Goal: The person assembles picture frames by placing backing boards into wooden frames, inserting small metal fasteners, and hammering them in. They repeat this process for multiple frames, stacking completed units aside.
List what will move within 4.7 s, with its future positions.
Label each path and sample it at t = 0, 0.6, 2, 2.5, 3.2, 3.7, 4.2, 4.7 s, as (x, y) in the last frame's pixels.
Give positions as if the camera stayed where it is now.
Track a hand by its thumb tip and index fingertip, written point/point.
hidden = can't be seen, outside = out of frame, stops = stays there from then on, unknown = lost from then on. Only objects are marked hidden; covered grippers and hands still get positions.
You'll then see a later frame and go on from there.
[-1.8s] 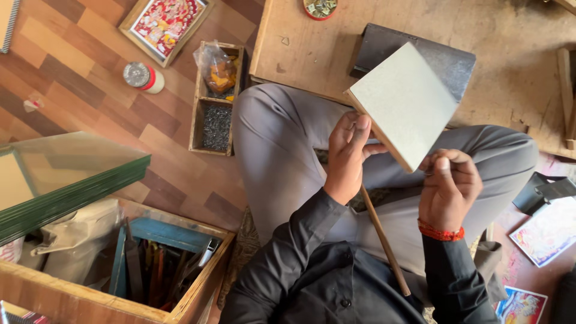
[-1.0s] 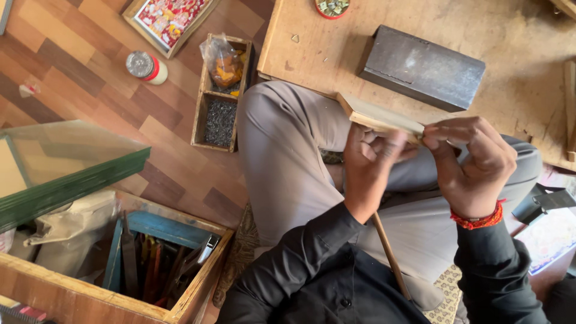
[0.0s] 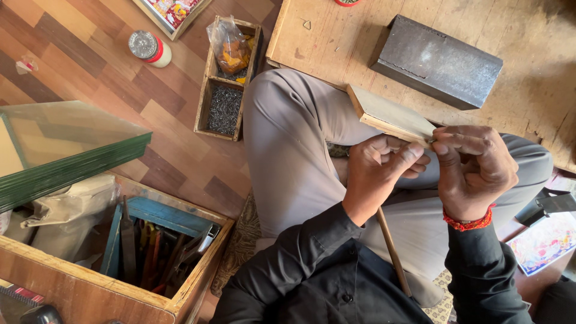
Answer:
wooden frame with grey backing: (394, 117) (387, 122) (374, 123) (377, 122) (383, 117) (380, 100) (425, 126) (400, 123)
small metal hanger: (431, 141) (426, 143) (415, 145) (417, 143) (414, 125) (425, 129) (436, 132) (416, 140)
left hand: (417, 147)/(421, 150) (367, 142)/(372, 146) (387, 147)/(389, 151) (386, 148)/(389, 139) (398, 124)/(404, 120) (406, 109)/(411, 108) (425, 123)/(421, 128) (426, 145)/(416, 132)
right hand: (436, 133)/(445, 138) (429, 138)/(439, 144) (422, 141)/(429, 143) (422, 141)/(431, 139) (425, 120)/(451, 117) (420, 144)/(398, 108) (455, 153)/(469, 132) (438, 162)/(445, 147)

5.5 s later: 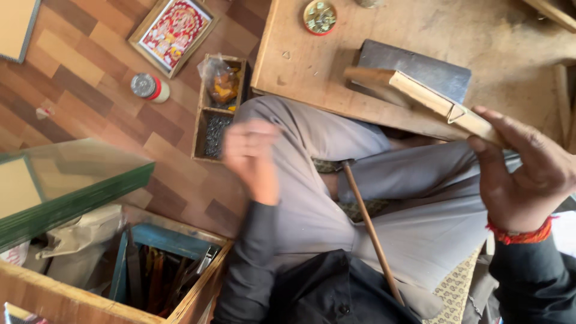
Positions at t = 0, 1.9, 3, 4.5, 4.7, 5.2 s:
wooden frame with grey backing: (428, 101) hidden (414, 58) (412, 56) (413, 58) (414, 50)
wooden-handled hammer: (372, 229) (372, 229) (372, 229) (420, 150) (515, 160) (421, 161)
left hand: (265, 135)/(263, 129) (199, 112)/(195, 110) (397, 94)/(396, 90) (382, 82)/(403, 76) (384, 82)/(405, 74) (379, 83)/(407, 61)

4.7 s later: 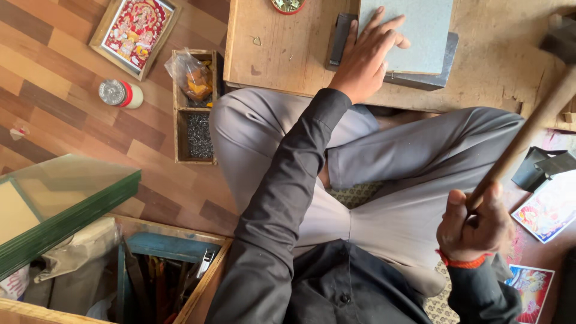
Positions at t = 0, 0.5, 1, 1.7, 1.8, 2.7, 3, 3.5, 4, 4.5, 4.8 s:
wooden frame with grey backing: (407, 29) (411, 17) (420, 0) outside outside outside outside stops
wooden frame with grey backing: hidden hidden hidden outside outside outside outside outside outside (175, 27) (170, 37)
wooden-handled hammer: (527, 131) (425, 140) (340, 165) stops
left hand: (377, 60)/(400, 48) (372, 60)/(401, 33) (391, 61)/(401, 41) (402, 88)/(403, 63) (359, 73)/(361, 57) (263, 25)/(265, 20) (247, 17)/(258, 12) (230, 15)/(247, 2) (202, 46)/(239, 11) (171, 67)/(181, 61) (163, 75)/(179, 73)
right hand: (446, 184)/(473, 165) (420, 198)/(427, 169) (399, 199)/(401, 174) (459, 66)/(468, 60) (491, 65)/(484, 62) outside outside outside outside outside outside

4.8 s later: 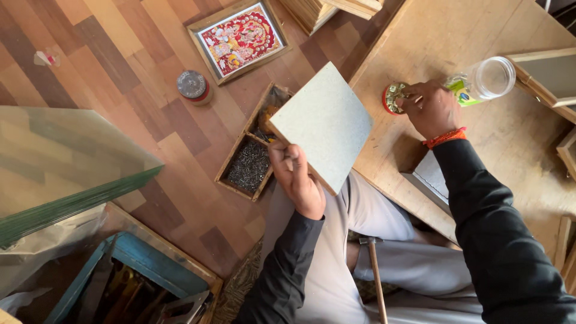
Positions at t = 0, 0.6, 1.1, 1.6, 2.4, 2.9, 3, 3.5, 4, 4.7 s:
wooden frame with grey backing: (322, 126) (345, 150) (420, 240) (450, 250) (445, 215) (481, 244) (485, 258) (496, 291) (575, 313) (560, 282)
small metal hanger: hidden hidden (483, 266) (481, 264) (480, 242) (480, 230) hidden hidden hidden (508, 295)
left hand: (291, 149)/(295, 146) (330, 161)/(328, 154) (415, 243)/(410, 226) (455, 245)/(445, 238) (466, 219)/(456, 218) (470, 222)/(460, 218) (467, 228)/(457, 223) (474, 280)/(467, 259) (514, 314)/(503, 288) (486, 294)/(474, 277)
right hand: (402, 101)/(406, 91) (438, 130)/(440, 127) (499, 259)/(528, 264) (490, 261)/(526, 262) (499, 233)/(506, 237) (496, 284)/(548, 262) (498, 280)/(527, 259) (504, 314)/(526, 305) outside (565, 323)/outside

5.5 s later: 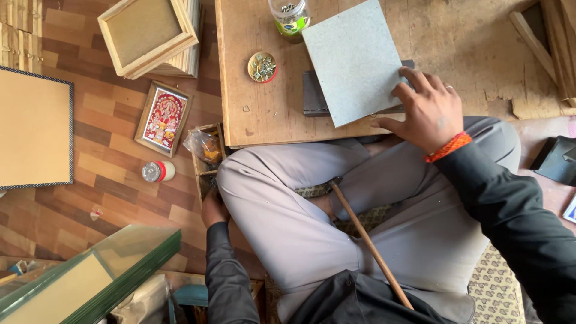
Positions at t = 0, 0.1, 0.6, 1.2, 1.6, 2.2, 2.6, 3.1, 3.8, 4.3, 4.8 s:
wooden frame with grey backing: (356, 61) (355, 62) (352, 63) (347, 51) (345, 52) (346, 52) (344, 55) (343, 53) (353, 56) (467, 0) outside
wooden-handled hammer: (369, 243) (369, 243) (369, 243) (369, 243) (414, 181) (410, 136) (442, 149) (412, 137) (370, 227) (356, 206) (356, 206)
left hand: (225, 193)/(222, 194) (222, 193)/(220, 194) (240, 144)/(233, 135) (366, 97)/(360, 95) (369, 98)/(363, 96) (370, 98)/(363, 97) (356, 99)/(361, 89) (351, 100)/(359, 78) (359, 117)/(368, 101) (363, 47)/(371, 45) outside
right hand: (377, 123)/(400, 97) (373, 122)/(399, 97) (370, 119)/(392, 97) (367, 188)/(367, 152) (418, 233)/(429, 198) (423, 194)/(425, 167) (431, 197)/(438, 176) (423, 199)/(425, 173) (397, 252)/(390, 234) (436, 167)/(436, 154) (444, 163)/(445, 153)

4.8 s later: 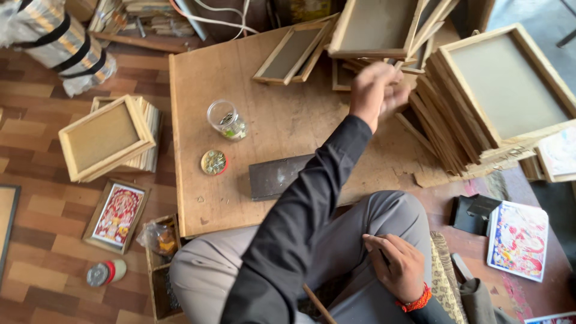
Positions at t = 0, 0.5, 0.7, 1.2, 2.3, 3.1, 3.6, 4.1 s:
wooden frame with tan backing: (105, 137) (106, 132) (115, 136) (120, 158) (295, 245) (272, 217) (260, 209) (260, 197)
small metal hanger: hidden hidden hidden hidden (345, 239) (239, 239) hidden hidden
left hand: (387, 67)/(387, 66) (129, 149)/(116, 136) (109, 166)/(101, 157) (55, 202)/(63, 197) (235, 267)/(252, 256) (236, 239)/(248, 228) (239, 225)/(249, 219) (239, 216)/(249, 212)
right hand: (369, 244)/(367, 236) (341, 229)/(342, 224) (279, 212)/(276, 204) (202, 163)/(202, 160) (350, 236)/(349, 230) (255, 234)/(243, 234) (239, 221)/(233, 227) (248, 250)/(209, 228)

